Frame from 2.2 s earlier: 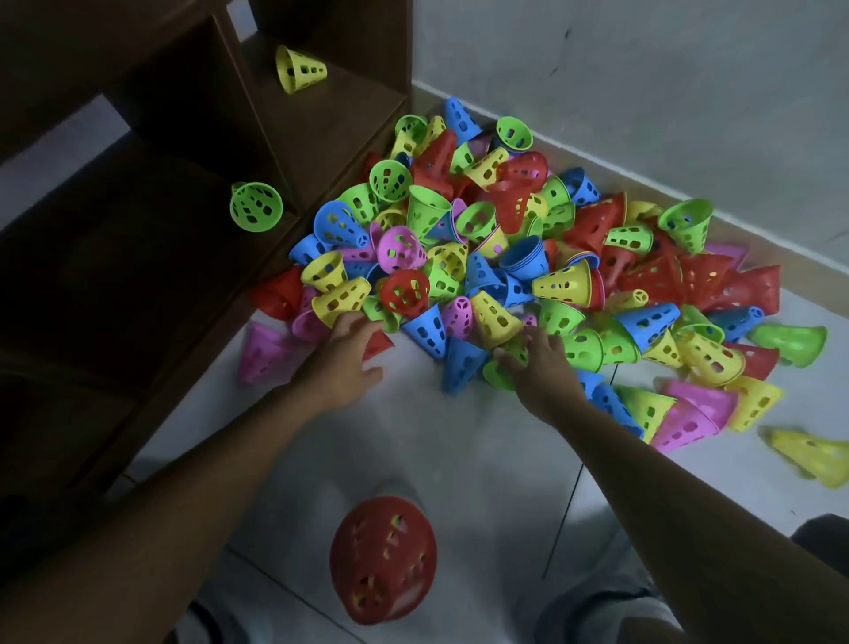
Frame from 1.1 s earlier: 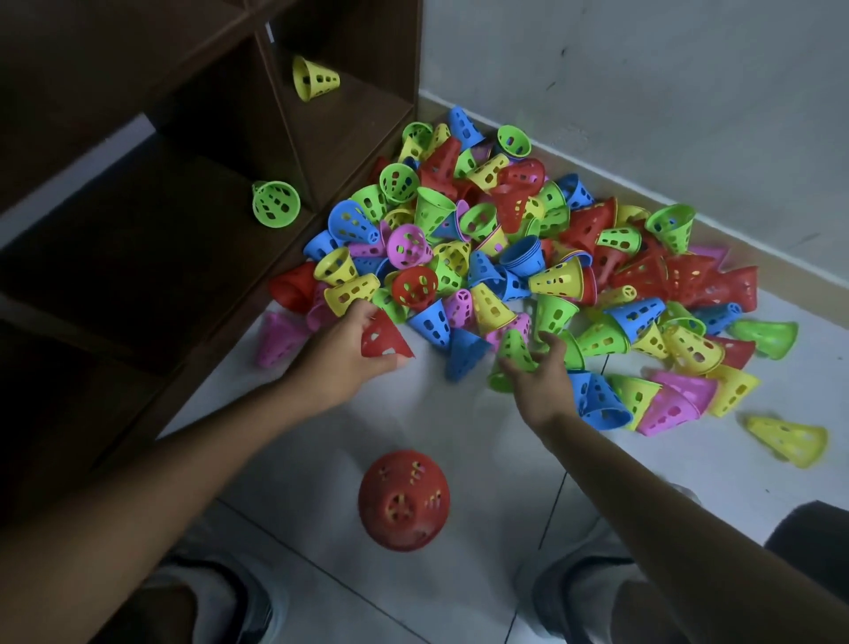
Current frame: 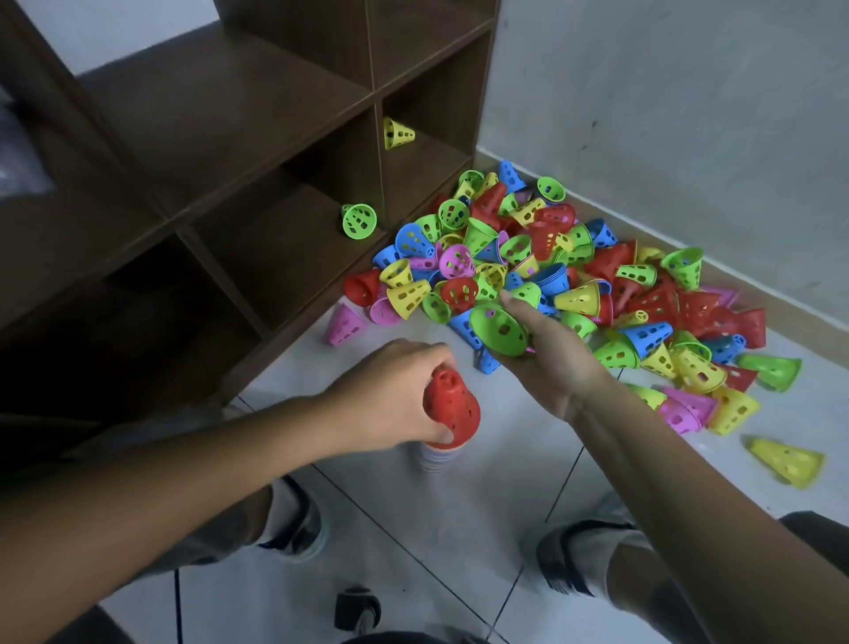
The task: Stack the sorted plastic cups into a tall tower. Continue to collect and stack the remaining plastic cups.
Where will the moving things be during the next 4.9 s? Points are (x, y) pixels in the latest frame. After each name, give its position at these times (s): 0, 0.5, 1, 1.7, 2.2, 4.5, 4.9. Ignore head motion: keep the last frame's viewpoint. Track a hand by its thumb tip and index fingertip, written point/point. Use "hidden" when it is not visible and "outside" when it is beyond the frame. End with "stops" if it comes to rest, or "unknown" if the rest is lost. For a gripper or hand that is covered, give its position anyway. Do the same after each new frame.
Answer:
tall stack of multicolored cups: (440, 449) (440, 449) (440, 449) (446, 455) (373, 418) (242, 345) (242, 345)
green perforated cup: (501, 327) (481, 313) (448, 408) (454, 413) (367, 371) hidden hidden
left hand: (451, 435)/(446, 383) (415, 450)/(413, 367) (409, 437)/(402, 365) (484, 453)/(452, 388) (397, 404)/(361, 348) (473, 350)/(468, 342) (496, 360)/(487, 349)
right hand: (498, 297)/(485, 308) (455, 315)/(464, 307) (429, 442)/(447, 383) (502, 458)/(497, 406) (499, 429)/(495, 400) (589, 346)/(578, 323) (587, 383)/(577, 357)

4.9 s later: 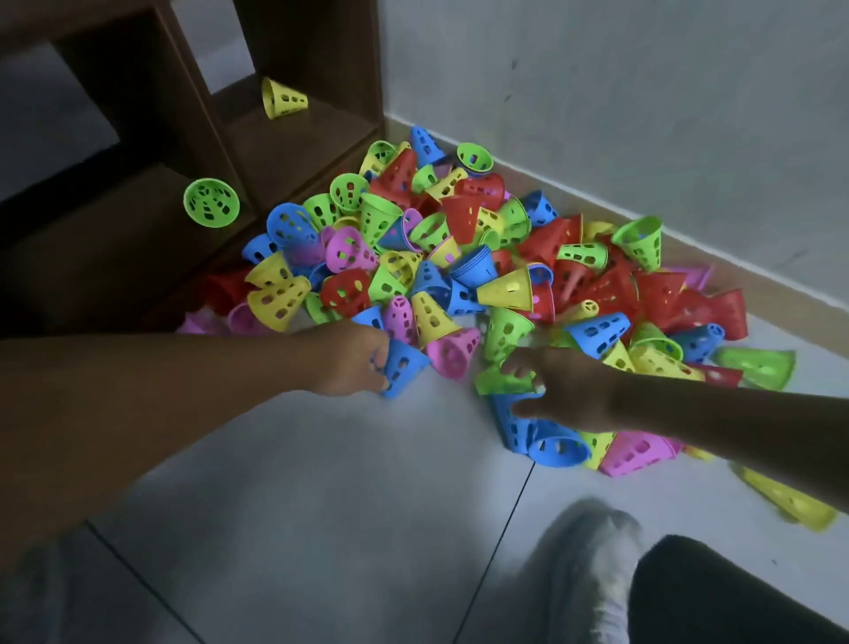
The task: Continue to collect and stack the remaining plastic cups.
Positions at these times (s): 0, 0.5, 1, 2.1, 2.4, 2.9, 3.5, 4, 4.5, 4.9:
blue perforated cup: (403, 365) (407, 358) (333, 447) (307, 433) (313, 457) (326, 509) (333, 517) stops
blue perforated cup: (513, 420) (514, 419) (496, 430) (304, 542) (304, 542) hidden hidden hidden hidden hidden
pink perforated cup: (202, 323) (202, 323) (202, 323) (202, 323) (202, 323) (202, 323) (202, 323) (206, 371) (229, 439) (284, 504)
blue perforated cup: (369, 319) (369, 319) (369, 319) (369, 319) (369, 319) (369, 319) (369, 319) (365, 359) (370, 428) (363, 465)
red perforated cup: (346, 292) (346, 292) (346, 292) (346, 292) (346, 292) (346, 292) (346, 292) (363, 321) (378, 371) (381, 406)
left hand: (385, 381)/(375, 366) (405, 371)/(383, 347) (312, 470)/(292, 445) (306, 509)/(315, 410) (309, 525)/(317, 433) (308, 544)/(316, 483) (202, 363)/(187, 324) (223, 390)/(192, 364) (259, 465)/(225, 412) (294, 543)/(275, 483)
right hand: (512, 406)/(500, 368) (518, 421)/(513, 380) (509, 417)/(511, 420) (336, 440)/(317, 449) (385, 416)/(382, 421) (409, 348)/(403, 354) (357, 338)/(346, 287) (350, 368)/(372, 332) (360, 418)/(379, 390) (352, 451)/(378, 425)

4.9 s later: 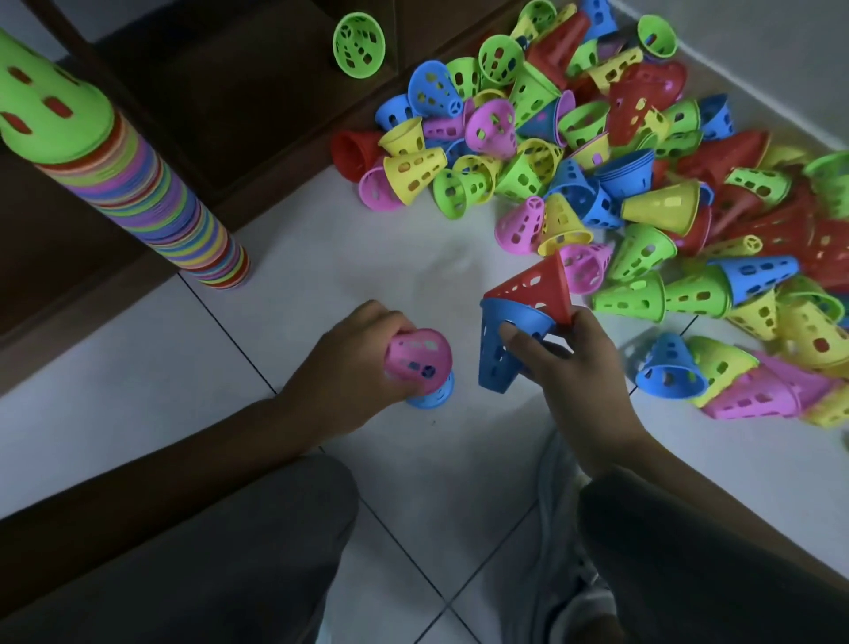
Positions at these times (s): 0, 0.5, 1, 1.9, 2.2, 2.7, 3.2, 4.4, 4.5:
pink perforated cup: (418, 360) (432, 394) (406, 403) hidden hidden hidden hidden hidden hidden
blue perforated cup: (508, 341) (487, 362) (451, 360) (410, 401) hidden hidden hidden hidden hidden
red perforated cup: (535, 291) (519, 318) (500, 321) (460, 351) (417, 386) (418, 402) stops
yellow perforated cup: (561, 226) (561, 226) (561, 226) (561, 226) (561, 226) (561, 226) (561, 226) (478, 296) (472, 308)
pink perforated cup: (585, 266) (585, 266) (585, 266) (585, 266) (585, 266) (585, 266) (585, 266) (507, 326) (501, 336)
left hand: (427, 393)/(413, 340) (443, 411)/(438, 348) (461, 396)/(441, 314) (425, 406)/(416, 335) (428, 403)/(423, 346) (433, 427)/(432, 367) (380, 377)/(380, 332) (400, 333)/(402, 317) (402, 324)/(403, 315)
right hand: (507, 324)/(527, 308) (492, 345)/(507, 336) (499, 342)/(479, 348) (494, 353)/(445, 380) (460, 379)/(429, 406) (509, 350)/(500, 348) (550, 253)/(581, 215) (483, 289)/(475, 265) (476, 296)/(467, 276)

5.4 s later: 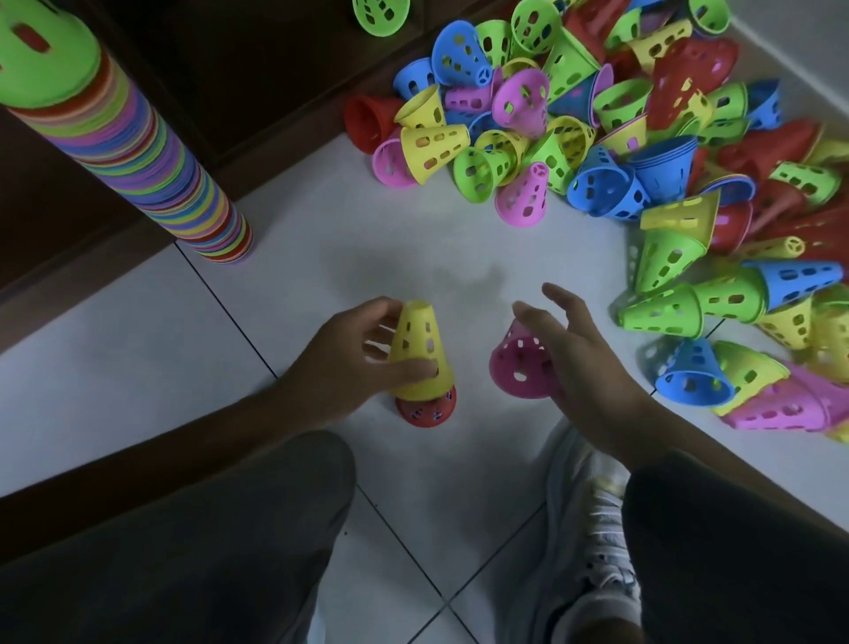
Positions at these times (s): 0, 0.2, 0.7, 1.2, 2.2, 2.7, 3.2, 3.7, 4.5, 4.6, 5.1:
yellow perforated cup: (419, 352) (427, 396) (424, 400) hidden hidden hidden hidden hidden hidden hidden hidden
pink perforated cup: (525, 363) (539, 364) (481, 371) (422, 391) (431, 394) (431, 394) (431, 394) (431, 394) hidden hidden hidden
yellow perforated cup: (432, 150) (432, 150) (432, 150) (432, 150) (438, 140) (447, 151) (448, 182) (443, 328) (447, 390) (447, 390) hidden
pink perforated cup: (523, 195) (523, 195) (523, 195) (523, 195) (523, 195) (512, 226) (525, 256) (522, 306) (465, 342) (455, 362) (453, 375)
left hand: (434, 372)/(422, 325) (441, 413)/(438, 367) (394, 411)/(398, 365) (372, 369)/(377, 331) (429, 191)/(436, 122) (441, 173)/(440, 133) (460, 199)/(453, 168) (450, 332)/(446, 308) (416, 375)/(419, 327) (396, 366)/(398, 320) (401, 311)/(402, 284)
right hand: (510, 305)/(533, 284) (534, 324)/(530, 329) (463, 368)/(492, 287) (404, 421)/(394, 357) (513, 203)/(521, 158) (505, 238)/(514, 200) (518, 271)/(533, 233) (511, 320)/(534, 277) (463, 367)/(476, 307) (458, 380)/(461, 323) (497, 368)/(501, 327)

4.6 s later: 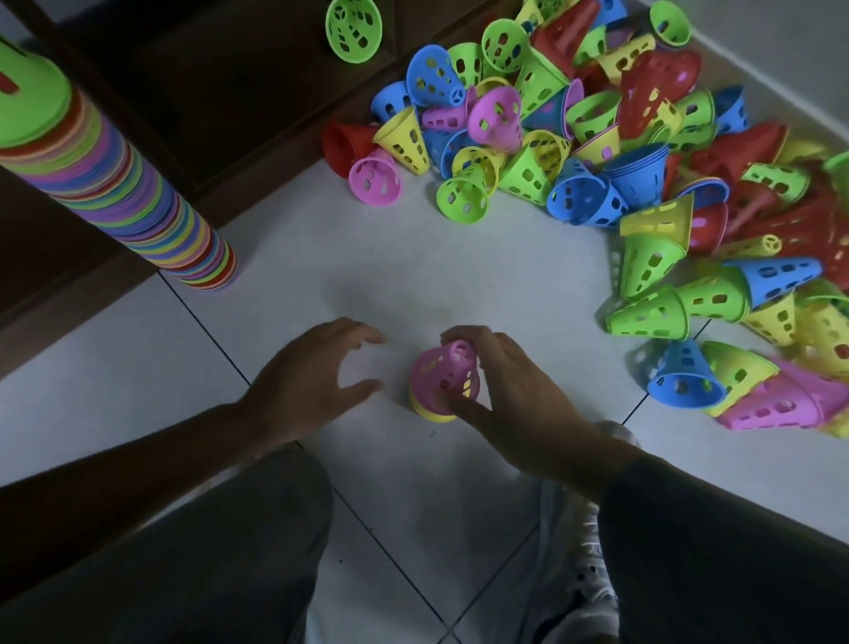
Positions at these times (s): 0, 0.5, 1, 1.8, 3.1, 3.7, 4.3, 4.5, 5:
pink perforated cup: (375, 178) (375, 178) (375, 178) (376, 230) (446, 396) (446, 396) hidden hidden hidden
green perforated cup: (649, 263) (649, 263) (649, 263) (622, 276) (507, 304) (446, 352) (449, 395) (449, 395) hidden
green perforated cup: (650, 315) (650, 315) (650, 315) (622, 320) (559, 398) (567, 408) (527, 370) (511, 375) (443, 387)
left hand: (384, 384)/(384, 337) (386, 329)/(386, 301) (389, 236)/(394, 172) (392, 252)/(368, 206) (436, 373)/(438, 306) (459, 390)/(447, 321) (474, 418)/(464, 319) (507, 414)/(505, 309) (460, 403)/(458, 353)
right hand: (446, 395)/(446, 337) (483, 381)/(487, 339) (627, 297)/(662, 265) (607, 304)/(633, 289) (511, 369)/(532, 317) (548, 335)/(527, 318) (540, 289)/(510, 306) (535, 286)/(493, 310) (555, 278)/(533, 298)

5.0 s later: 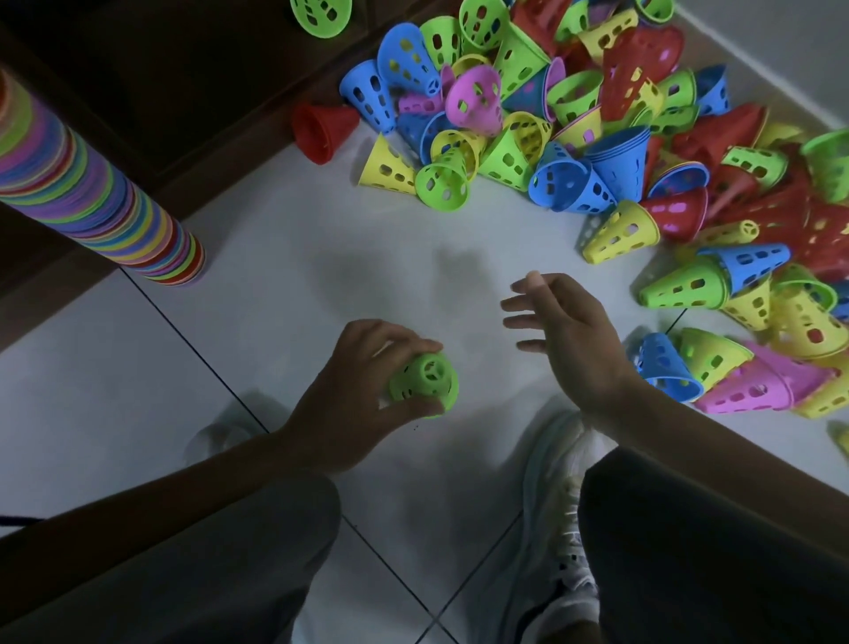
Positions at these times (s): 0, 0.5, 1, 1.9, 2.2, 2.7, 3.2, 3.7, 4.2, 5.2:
yellow perforated cup: (386, 167) (386, 167) (386, 167) (353, 237) (332, 274) (386, 322) (424, 392) (409, 405) (409, 405) hidden
nested green and yellow cups: (446, 174) (446, 174) (446, 174) (451, 253) (456, 288) (495, 297) (501, 329) (447, 330) (455, 335) (427, 387)
left hand: (440, 401)/(438, 349) (386, 368)/(392, 313) (381, 232)/(374, 172) (362, 265)/(323, 247) (349, 305)/(321, 248) (403, 371)/(394, 304) (442, 437)/(425, 342) (416, 276)/(444, 316) (422, 292)/(456, 330) (436, 417)/(434, 362)
right hand: (536, 272)/(514, 291) (495, 260)/(493, 257) (458, 204)/(464, 155) (471, 257)/(463, 230) (478, 284)/(465, 261) (518, 287)/(497, 277) (529, 319)/(505, 303) (481, 321)/(455, 284) (468, 323)/(463, 278) (517, 320)/(515, 294)

